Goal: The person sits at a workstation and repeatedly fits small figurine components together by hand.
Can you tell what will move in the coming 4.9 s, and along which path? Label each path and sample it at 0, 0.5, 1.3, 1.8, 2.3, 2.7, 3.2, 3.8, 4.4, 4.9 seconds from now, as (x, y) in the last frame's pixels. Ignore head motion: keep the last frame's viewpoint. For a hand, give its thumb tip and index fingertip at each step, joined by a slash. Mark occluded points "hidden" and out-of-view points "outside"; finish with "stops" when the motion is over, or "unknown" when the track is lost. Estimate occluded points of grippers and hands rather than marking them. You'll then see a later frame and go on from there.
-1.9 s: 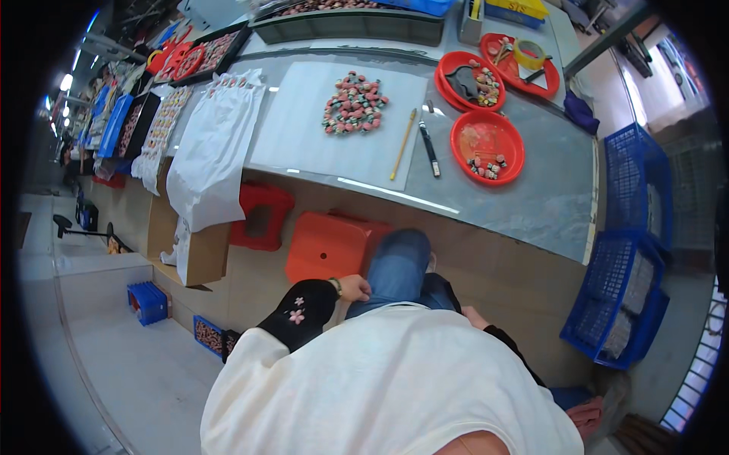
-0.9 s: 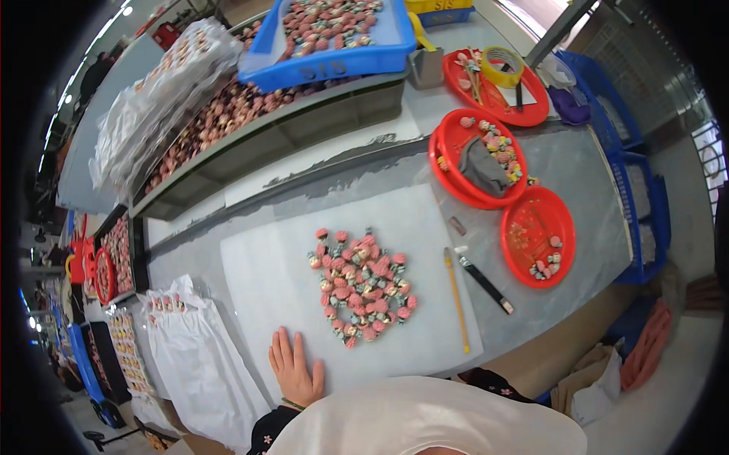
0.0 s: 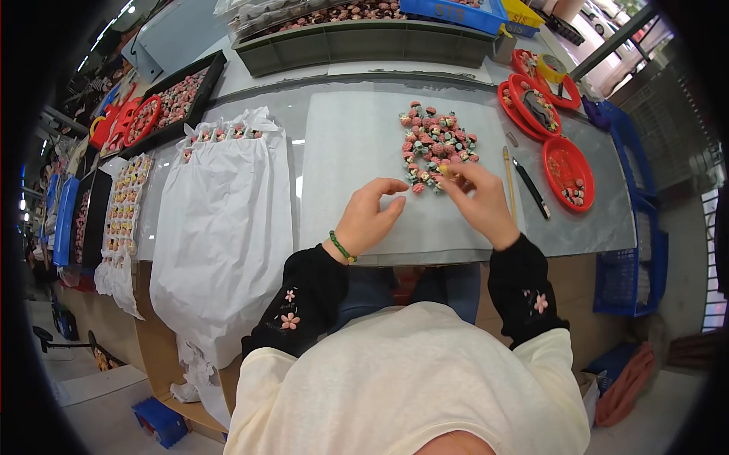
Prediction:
small pink-capped figurine: (439, 173) (412, 160) (387, 180) (372, 187) (382, 167) (375, 166) hidden hidden hidden hidden
small pink-capped figurine: hidden hidden (412, 163) (414, 145) (408, 156) (406, 160) (391, 157) (249, 34) (196, 139) hidden
left hand: (401, 201)/(402, 187) (388, 177)/(394, 169) (379, 170)/(390, 165) (372, 165)/(379, 163) (397, 164)/(398, 155) (378, 164)/(381, 155) (386, 164)/(388, 148) (341, 32)/(324, 18) (201, 145)/(197, 143) (213, 153)/(199, 153)
right hand: (445, 186)/(447, 169) (425, 153)/(413, 150) (417, 178)/(423, 159) (416, 152)/(416, 140) (414, 166)/(423, 145) (415, 173)/(433, 141) (405, 173)/(417, 143) (413, 155)/(407, 141) (413, 182)/(408, 168) (606, 193)/(512, 188)

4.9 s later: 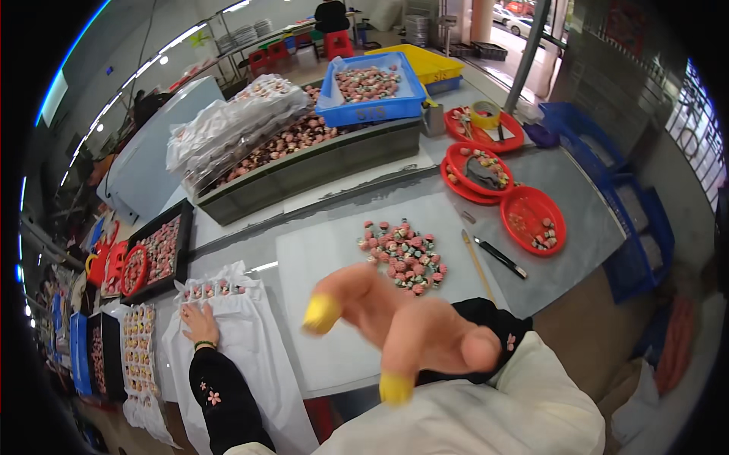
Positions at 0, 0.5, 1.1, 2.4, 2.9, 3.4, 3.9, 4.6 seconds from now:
small pink-capped figurine: hidden hidden hidden hidden (366, 265) (370, 309) (353, 314) (350, 310)
small pink-capped figurine: hidden hidden hidden hidden hidden hidden (351, 296) (349, 315)
right hand: (498, 353)/(394, 393) (560, 367)/(484, 361) (561, 373)/(510, 340) (415, 333)/(414, 325) (366, 274)/(369, 263) (378, 318)/(376, 295) (370, 282)/(357, 275) (372, 311)/(368, 287)

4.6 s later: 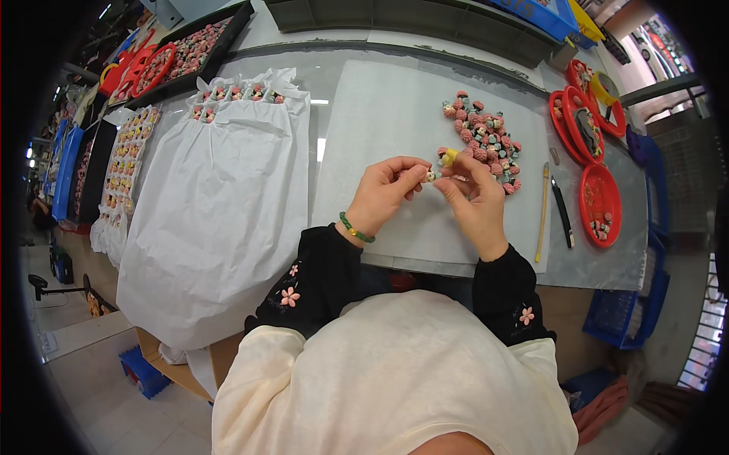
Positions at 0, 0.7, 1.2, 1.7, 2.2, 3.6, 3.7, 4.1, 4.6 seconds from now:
small pink-capped figurine: (432, 175) (432, 185) (401, 97) (224, 112) hidden (262, 90) stops
small pink-capped figurine: hidden hidden hidden hidden hidden (440, 177) (440, 182) (432, 188) (402, 187)
left hand: (423, 171)/(429, 169) (415, 169)/(418, 150) (427, 104)/(416, 65) (225, 116)/(223, 111) (250, 106)/(226, 95) (431, 172)/(435, 170) (430, 178)/(435, 171) (424, 180)/(434, 166) (415, 162)/(422, 162)
right hand: (436, 185)/(450, 157) (444, 187)/(446, 172) (413, 168)/(409, 157) (406, 205)/(403, 193) (415, 207)/(414, 196) (438, 191)/(452, 167) (443, 193)/(452, 174) (439, 198)/(443, 189) (434, 173)/(440, 149)

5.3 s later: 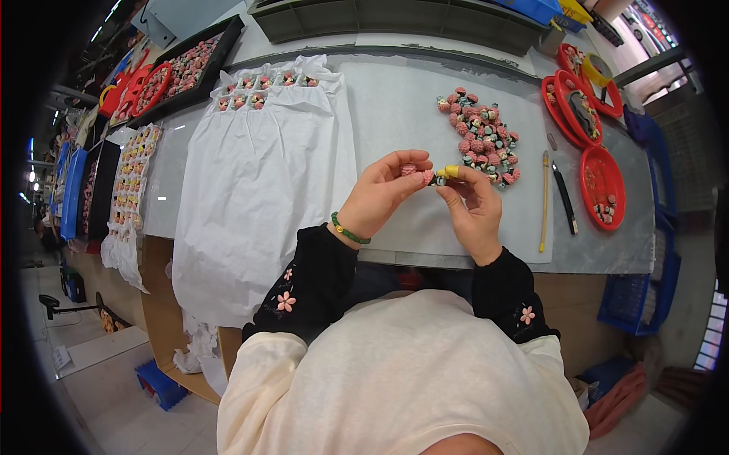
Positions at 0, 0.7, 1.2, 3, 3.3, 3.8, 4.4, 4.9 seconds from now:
small pink-capped figurine: (434, 177) (319, 94) hidden (278, 101) stops
small pink-capped figurine: hidden hidden hidden (426, 179) (416, 177) (405, 194) (405, 182) (405, 169)
left hand: (423, 178)/(430, 161) (336, 107)/(330, 80) (294, 101)/(274, 89) (413, 177)/(423, 159) (409, 172)/(419, 159) (407, 170)/(419, 162) (424, 178)/(425, 164) (408, 165)/(418, 157)
right hand: (441, 189)/(448, 170) (448, 168)/(437, 157) (466, 166)/(461, 157) (432, 194)/(444, 171) (440, 192)/(451, 168) (428, 190)/(447, 165) (440, 193)/(448, 169) (444, 191)/(447, 172)

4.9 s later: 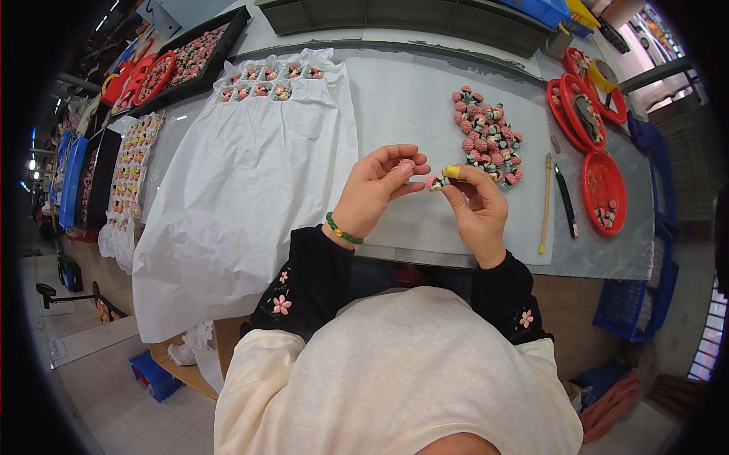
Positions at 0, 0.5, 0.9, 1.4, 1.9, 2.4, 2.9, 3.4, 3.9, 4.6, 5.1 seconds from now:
small pink-capped figurine: (436, 183) (399, 160) (245, 64) (269, 75) (288, 85) (304, 93) stops
small pink-capped figurine: hidden hidden hidden hidden hidden hidden (463, 221) (463, 221) (464, 204) (445, 186) (443, 190)
pile of pink figurines: (487, 138) (487, 138) (487, 138) (487, 138) (487, 138) (475, 150) (471, 156) (470, 156) (474, 147) stops
left hand: (409, 162)/(420, 154) (410, 166)/(412, 138) (265, 59)/(252, 50) (309, 62)/(300, 60) (320, 98)/(297, 79) (427, 147)/(418, 108) (398, 133)/(401, 108) (409, 128)/(409, 114) (409, 132)/(411, 117) (439, 182)/(447, 172) (433, 183)/(442, 172)
right hand: (445, 190)/(449, 171) (431, 168)/(424, 157) (324, 259)/(305, 244) (316, 244)/(295, 222) (395, 180)/(393, 160) (445, 101)/(458, 91) (428, 134)/(430, 110) (439, 117)/(434, 109) (460, 214)/(464, 196) (448, 195)/(455, 175) (446, 201)/(452, 185)

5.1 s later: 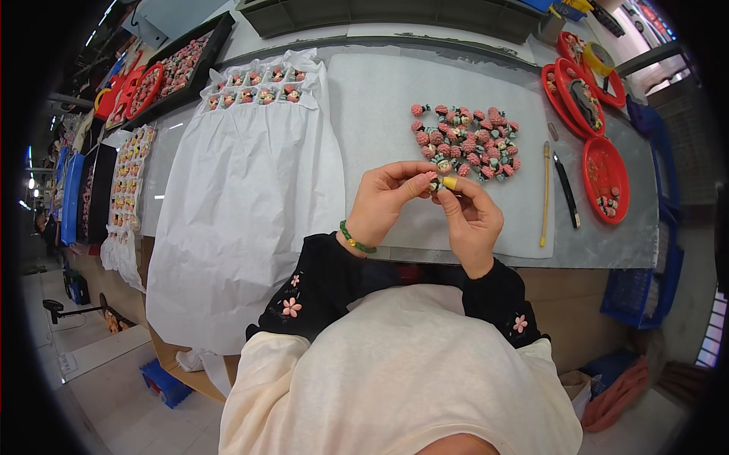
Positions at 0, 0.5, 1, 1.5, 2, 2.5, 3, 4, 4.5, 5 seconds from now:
small pink-capped figurine: (436, 184) (395, 167) (380, 180) (388, 176) (397, 172) hidden hidden hidden hidden hidden
small pink-capped figurine: hidden (429, 171) (426, 173) (419, 171) (420, 174) (409, 177) (189, 100) hidden hidden (208, 120)
left hand: (426, 178)/(434, 166) (386, 157)/(398, 155) (383, 159)/(392, 154) (409, 163)/(413, 164) (410, 177)/(417, 160) (419, 187)/(425, 158) (216, 97)/(208, 83) (224, 121)/(205, 117) (234, 94)/(212, 81) (442, 181)/(439, 147)
right hand: (440, 196)/(446, 179) (432, 168)/(436, 150) (429, 174)/(427, 159) (419, 181)/(420, 157) (428, 185)/(438, 157) (420, 177)/(422, 155) (381, 214)/(381, 205) (411, 216)/(411, 208) (505, 124)/(504, 104) (498, 129)/(497, 115)

